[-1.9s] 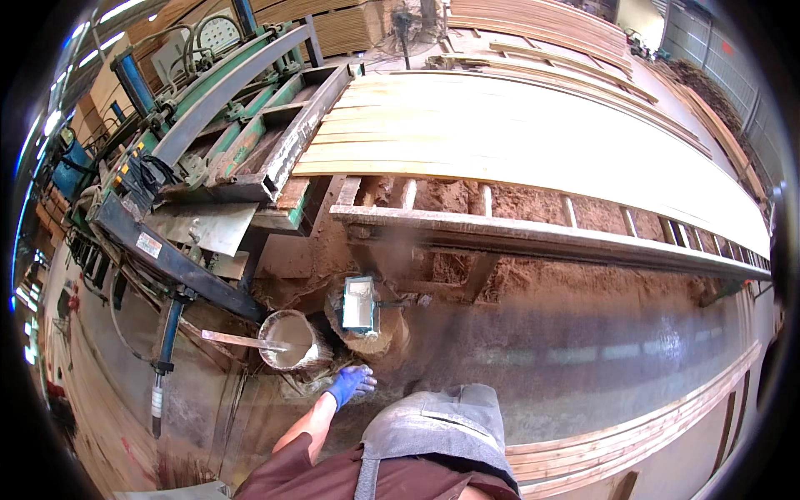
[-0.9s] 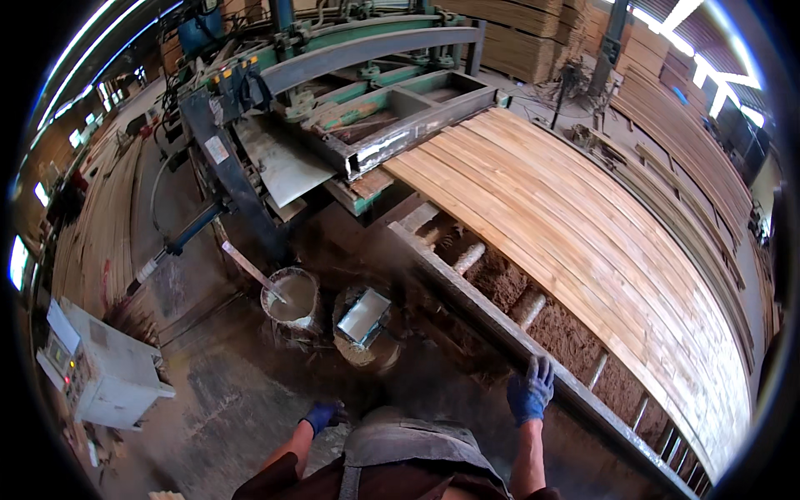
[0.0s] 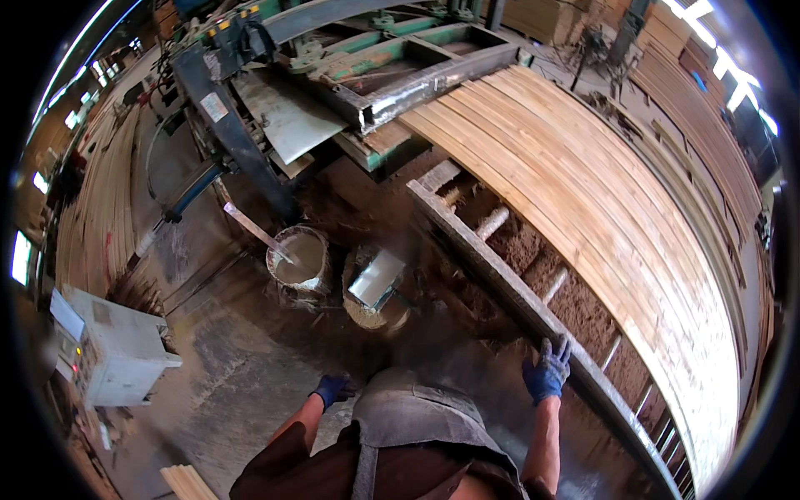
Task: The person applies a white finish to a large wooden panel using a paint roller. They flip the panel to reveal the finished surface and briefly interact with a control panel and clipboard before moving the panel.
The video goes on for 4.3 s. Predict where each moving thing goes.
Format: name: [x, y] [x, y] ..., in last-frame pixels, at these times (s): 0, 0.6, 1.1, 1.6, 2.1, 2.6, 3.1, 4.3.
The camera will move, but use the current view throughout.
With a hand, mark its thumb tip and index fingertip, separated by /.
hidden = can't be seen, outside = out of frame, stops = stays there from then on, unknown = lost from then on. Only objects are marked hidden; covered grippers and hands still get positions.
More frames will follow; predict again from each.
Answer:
left hand: [347, 375]/[353, 379] [352, 367]/[359, 373] [358, 368]/[361, 372] [347, 370]/[352, 375] [352, 369]/[357, 375] [351, 372]/[356, 378] [344, 359]/[351, 364] [298, 375]/[297, 364]
right hand: [529, 361]/[548, 342] [529, 360]/[547, 342] [528, 362]/[547, 343] [525, 363]/[545, 343] [526, 362]/[544, 344] [527, 364]/[545, 347] [526, 368]/[549, 349] [372, 420]/[387, 421]

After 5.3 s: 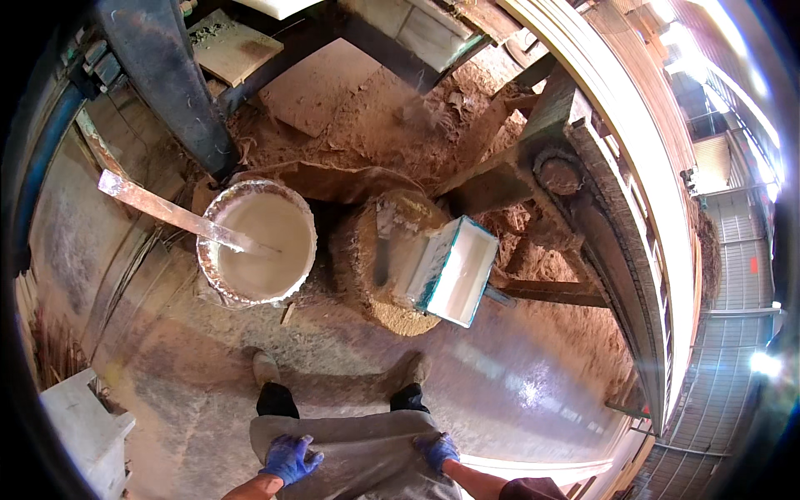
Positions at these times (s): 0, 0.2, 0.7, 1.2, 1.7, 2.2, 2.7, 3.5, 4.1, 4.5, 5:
left hand: [322, 458]/[309, 441] [321, 459]/[309, 442] [317, 462]/[305, 445] [311, 458]/[302, 441] [308, 457]/[298, 437] [310, 457]/[299, 436] [310, 455]/[299, 436] [297, 438]/[283, 419] [307, 467]/[306, 462] [299, 408]/[285, 408] [501, 76]/[490, 23]
right hand: [415, 440]/[438, 438] [411, 442]/[436, 439] [411, 443]/[437, 439] [408, 443]/[429, 445] [404, 439]/[429, 438] [408, 438]/[434, 434] [412, 435]/[434, 433] [421, 431]/[434, 427] [608, 159]/[607, 151] [601, 163]/[598, 157] [599, 164]/[598, 157]

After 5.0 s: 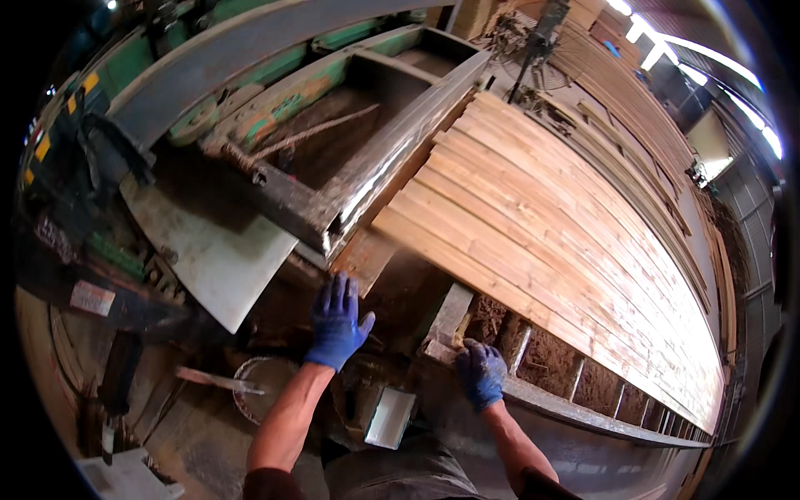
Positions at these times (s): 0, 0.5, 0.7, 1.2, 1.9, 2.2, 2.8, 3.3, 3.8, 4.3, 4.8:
batch of long wooden strips: [581, 237] [581, 237] [581, 237] [581, 237] [581, 237] [581, 237] [581, 237] [580, 252] [577, 257] [541, 228] [541, 228]
left hand: [371, 315]/[354, 280] [364, 312]/[349, 281] [332, 324]/[319, 293] outside outside [252, 456]/[244, 448] [142, 93]/[120, 46] [101, 92]/[89, 57] [276, 471]/[268, 465] outside outside
right hand: [465, 353]/[468, 344] [462, 353]/[467, 344] [464, 353]/[468, 344] [359, 285]/[365, 256] [333, 246]/[338, 229] [386, 288]/[394, 264] [533, 391]/[545, 378] [567, 351]/[576, 346] [546, 324]/[556, 322] [465, 330]/[471, 316] [311, 484]/[317, 481]

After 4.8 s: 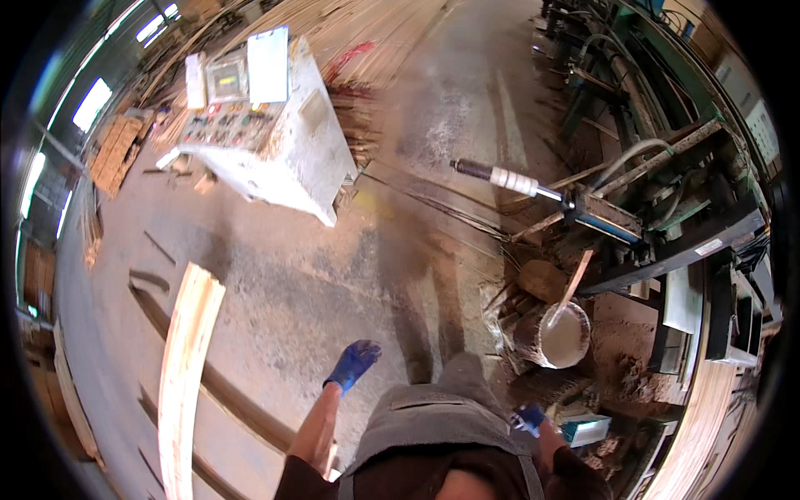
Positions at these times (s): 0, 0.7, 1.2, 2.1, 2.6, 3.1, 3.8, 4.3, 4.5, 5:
left hand: [377, 351]/[379, 349] [307, 288]/[310, 296] [349, 106]/[353, 109] [414, 12]/[416, 15] [434, 12]/[436, 14] outside outside outside outside outside
right hand: [517, 411]/[516, 412] [416, 153]/[418, 154] [473, 159]/[472, 164] [486, 72]/[488, 75] [489, 13]/[488, 15] [490, 17]/[490, 19] outside outside outside outside

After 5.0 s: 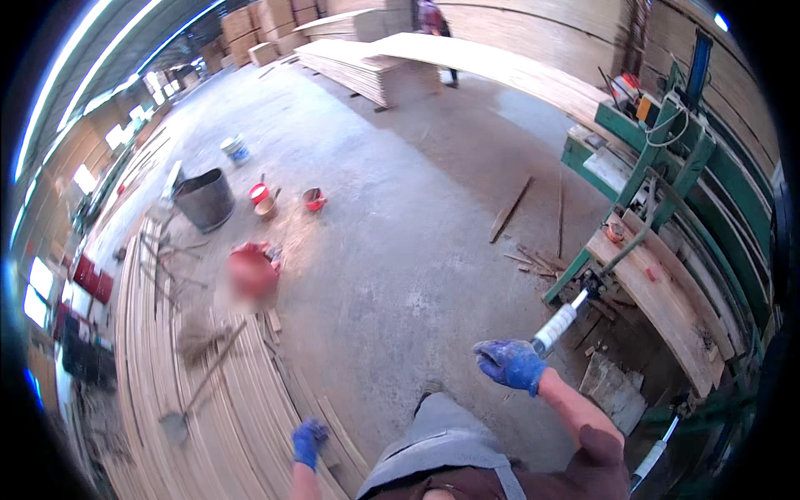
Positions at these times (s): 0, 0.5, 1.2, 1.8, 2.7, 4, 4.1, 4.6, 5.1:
large glued wooden panel: [488, 60] [488, 60] [488, 60] [529, 51] [469, 49] [482, 50] [488, 53] [496, 55] [501, 63]
left hand: [321, 416]/[327, 417] [368, 315]/[373, 317] [413, 142]/[417, 152] [515, 91]/[521, 100] [456, 72]/[459, 76] [439, 56]/[439, 60] [448, 62]/[448, 66] [460, 69]/[461, 76] [466, 72]/[471, 81]
right hand: [492, 359]/[490, 349] [493, 244]/[495, 249] [566, 135]/[562, 141] [599, 129]/[598, 142] [519, 128]/[515, 132] [488, 87]/[483, 88] [491, 89]/[485, 89] [496, 84]/[493, 88] [509, 91]/[508, 97]

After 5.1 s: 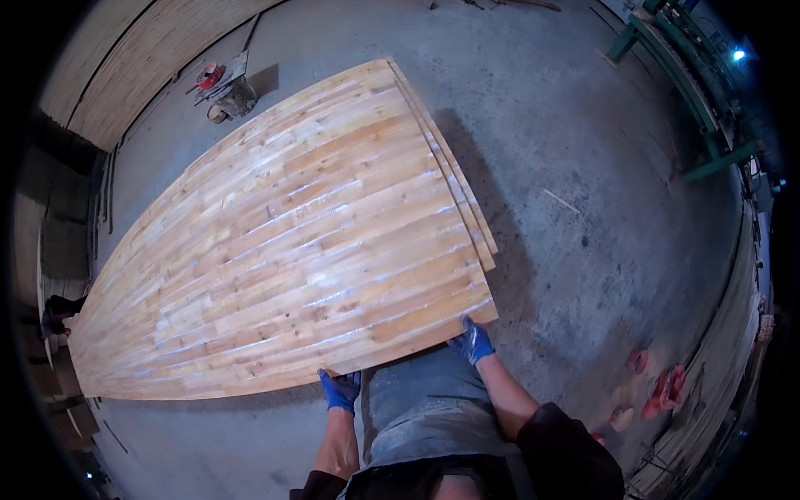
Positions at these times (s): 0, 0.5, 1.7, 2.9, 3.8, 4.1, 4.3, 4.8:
large glued wooden panel: [281, 250] [282, 245] [285, 286] [292, 320] [306, 310] stops
left hand: [319, 371]/[338, 360] [325, 378]/[338, 366] [360, 398]/[374, 398] [397, 415]/[408, 410] [437, 417]/[447, 410] [474, 423]/[483, 415] [515, 394]/[518, 390] [515, 360]/[518, 348]
right hand: [465, 320]/[462, 319] [469, 333]/[470, 326] [481, 369]/[472, 370] [484, 341]/[480, 344] [542, 312]/[543, 317] [525, 277]/[527, 272] [534, 272]/[531, 267] [463, 200]/[465, 208]

